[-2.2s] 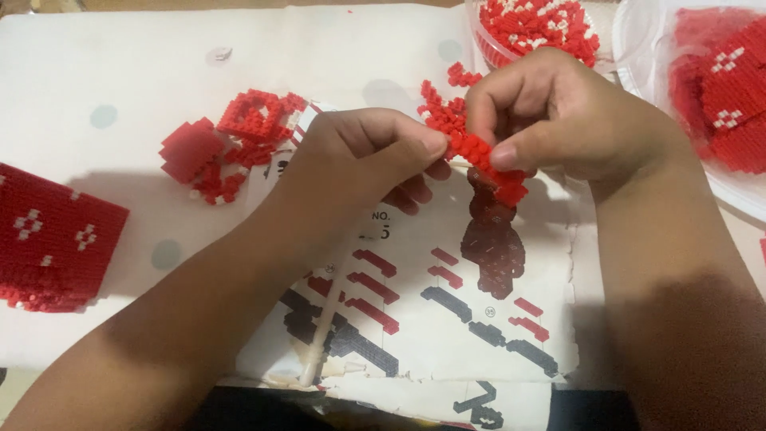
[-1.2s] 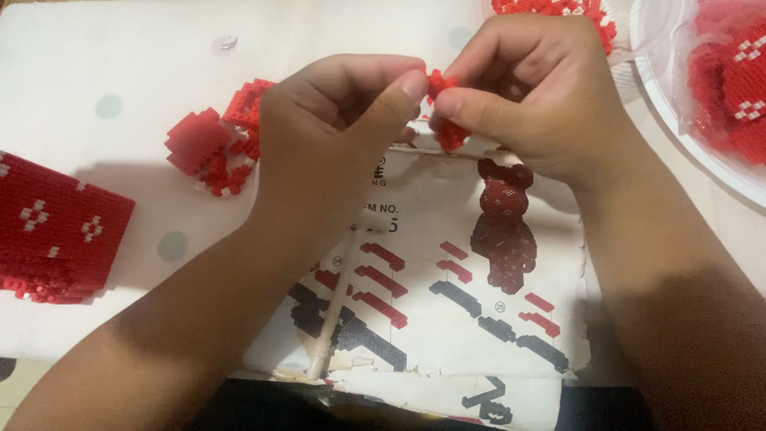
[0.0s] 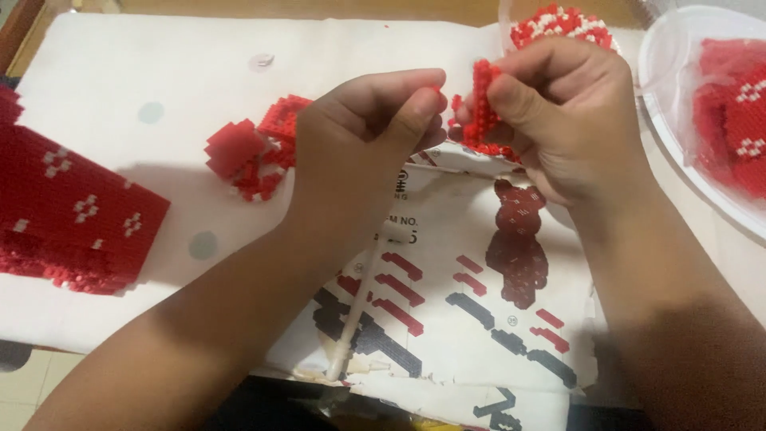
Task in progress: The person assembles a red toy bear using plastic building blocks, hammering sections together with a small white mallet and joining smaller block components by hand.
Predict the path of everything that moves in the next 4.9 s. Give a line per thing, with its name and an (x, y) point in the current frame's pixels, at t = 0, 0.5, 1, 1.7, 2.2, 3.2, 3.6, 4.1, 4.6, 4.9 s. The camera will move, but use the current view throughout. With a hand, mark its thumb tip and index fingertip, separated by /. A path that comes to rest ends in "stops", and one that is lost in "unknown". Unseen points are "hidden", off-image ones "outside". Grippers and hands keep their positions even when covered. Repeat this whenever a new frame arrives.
red building block strip: (482, 105) (463, 124) (466, 122) (466, 123) (466, 124) (463, 124) (461, 127) (460, 130) (475, 136) (461, 101)
left hand: (433, 100)/(444, 80) (439, 103)/(447, 90) (437, 104)/(445, 88) (441, 104)/(451, 92) (440, 106)/(449, 90) (441, 106)/(451, 95) (440, 106)/(453, 100) (443, 109)/(453, 105) (451, 105)/(448, 137) (431, 82)/(439, 112)
right hand: (493, 83)/(495, 81) (473, 104)/(477, 100) (474, 102)/(472, 98) (471, 101)/(475, 100) (471, 100)/(474, 101) (460, 99)/(469, 102) (452, 100)/(465, 109) (450, 101)/(465, 111) (452, 114)/(471, 113) (463, 113)/(471, 110)

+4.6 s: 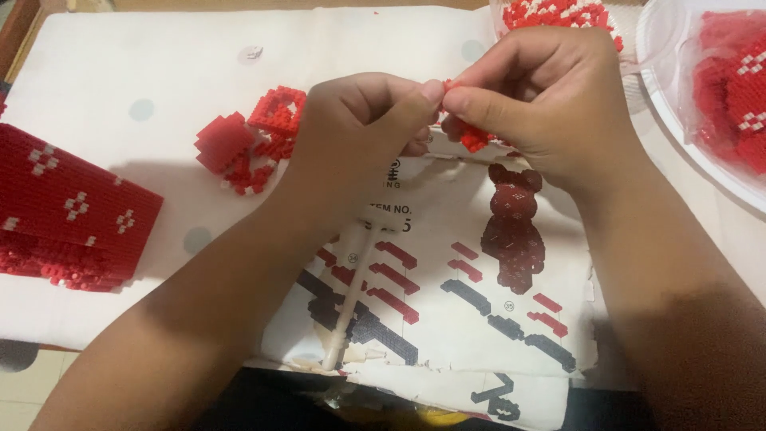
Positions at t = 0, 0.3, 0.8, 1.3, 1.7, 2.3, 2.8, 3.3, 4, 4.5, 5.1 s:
red building block strip: (464, 120) (449, 84) (464, 81) (446, 59) (460, 71) (457, 88) (466, 106) (461, 90) (454, 102) (636, 65) (238, 310)
small white mallet: (358, 278) (358, 278) (358, 278) (358, 278) (358, 278) (358, 278) (358, 278) (358, 278) (358, 278) (358, 278) (325, 336)
left hand: (438, 89)/(437, 122) (416, 65)/(427, 97) (433, 75)/(430, 120) (406, 60)/(414, 91) (419, 63)/(423, 115) (422, 80)/(424, 118) (437, 90)/(431, 128) (438, 85)/(432, 120) (415, 90)/(417, 119) (514, 31)/(509, 112) unknown
right hand: (440, 98)/(460, 96) (452, 97)/(460, 93) (464, 90)/(478, 84) (508, 62)/(486, 81) (494, 75)/(503, 90) (480, 92)/(504, 111) (475, 109)/(517, 127) (466, 110)/(510, 139) (453, 117)/(451, 80) (636, 159)/(595, 13) (288, 339)/(335, 331)

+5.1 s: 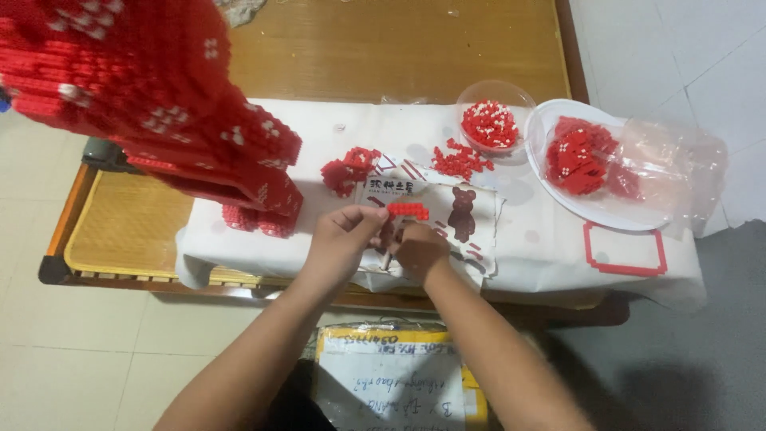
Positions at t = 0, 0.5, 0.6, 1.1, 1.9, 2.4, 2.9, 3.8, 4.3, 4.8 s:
red building block strip: (408, 212) (395, 239) (404, 245) (392, 222) outside outside outside outside outside outside
small white mallet: (388, 255) (467, 255) (467, 268) (459, 223) outside hidden outside outside outside outside
left hand: (388, 212)/(393, 220) (373, 238)/(378, 244) (381, 245)/(386, 251) (350, 235)/(355, 245) outside unknown
right hand: (377, 252)/(391, 254) (458, 262)/(451, 267) (464, 270)/(451, 267) (404, 242)/(414, 228) outside outside outside outside outside outside

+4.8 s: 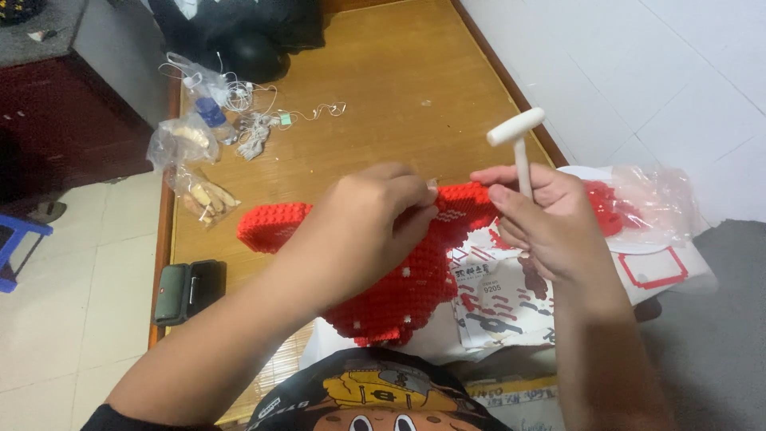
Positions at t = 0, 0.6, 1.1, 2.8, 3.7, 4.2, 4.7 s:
small white mallet: (521, 156) (517, 147) (536, 144) (541, 224) (601, 179) (600, 173) (542, 205)
left hand: (422, 209)/(421, 222) (397, 185)/(429, 177) (437, 217)/(454, 200) (436, 228)/(449, 193) (435, 224)/(449, 196) (429, 219)/(449, 196) (436, 224)/(445, 193)
right hand: (494, 188)/(474, 177) (487, 189)/(478, 184) (511, 185)/(493, 175) (611, 262)/(582, 230) (632, 266)/(607, 258) (632, 270)/(582, 225) (588, 268)/(563, 274)

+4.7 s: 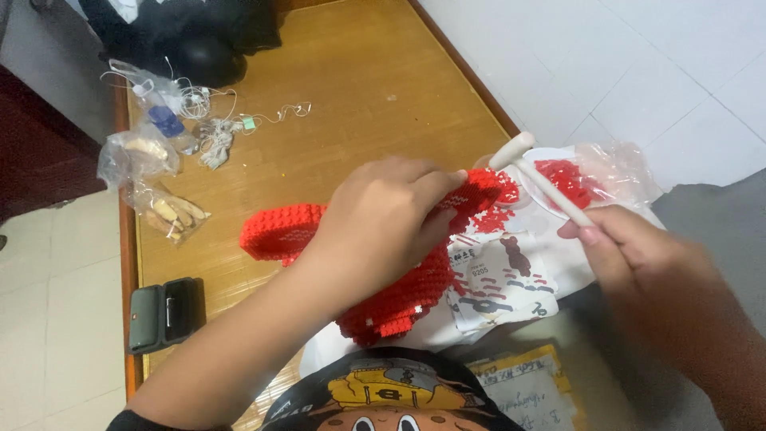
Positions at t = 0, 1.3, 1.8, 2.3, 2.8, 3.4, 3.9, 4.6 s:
small white mallet: (541, 181) (585, 157) (630, 144) (600, 154) (618, 162) (490, 187) (527, 174) (569, 164)
left hand: (450, 208)/(455, 177) (428, 202)/(424, 176) (430, 202)/(414, 208) stops
right hand: (591, 235)/(566, 244) (600, 231)/(562, 224) (604, 237)/(572, 239) (595, 246)/(563, 241) (596, 245)/(564, 236) (540, 241)/(538, 256) (584, 240)/(561, 224) (631, 237)/(591, 234)

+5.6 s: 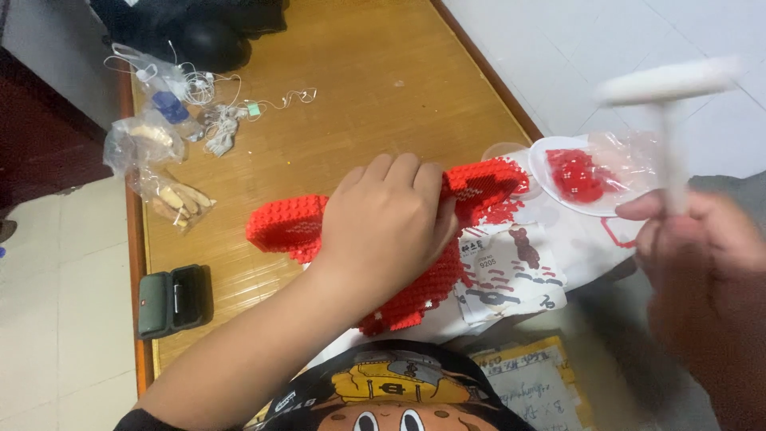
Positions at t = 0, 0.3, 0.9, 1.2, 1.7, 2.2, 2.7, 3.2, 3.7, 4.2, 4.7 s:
small white mallet: (670, 134) (519, 185) (666, 133) (512, 191) (523, 181) (547, 178) (564, 182) (571, 165) (600, 141) (661, 140) (554, 156)
left hand: (444, 194)/(424, 193) (445, 195)/(422, 198) (446, 196)/(422, 199) (444, 193)/(421, 200) (448, 197)/(422, 199) (445, 198)/(453, 155) (444, 191)/(462, 159) (440, 192)/(458, 154) (442, 193)/(426, 192) stops
right hand: (682, 215)/(632, 214) (609, 245)/(586, 253) (620, 227)/(583, 226) (620, 257)/(607, 267) (603, 226)/(567, 222) (621, 221)/(586, 232) (635, 250)/(608, 240) (636, 230)/(603, 232) (618, 242)/(593, 244) (625, 235)/(585, 234) (616, 223)/(578, 221)

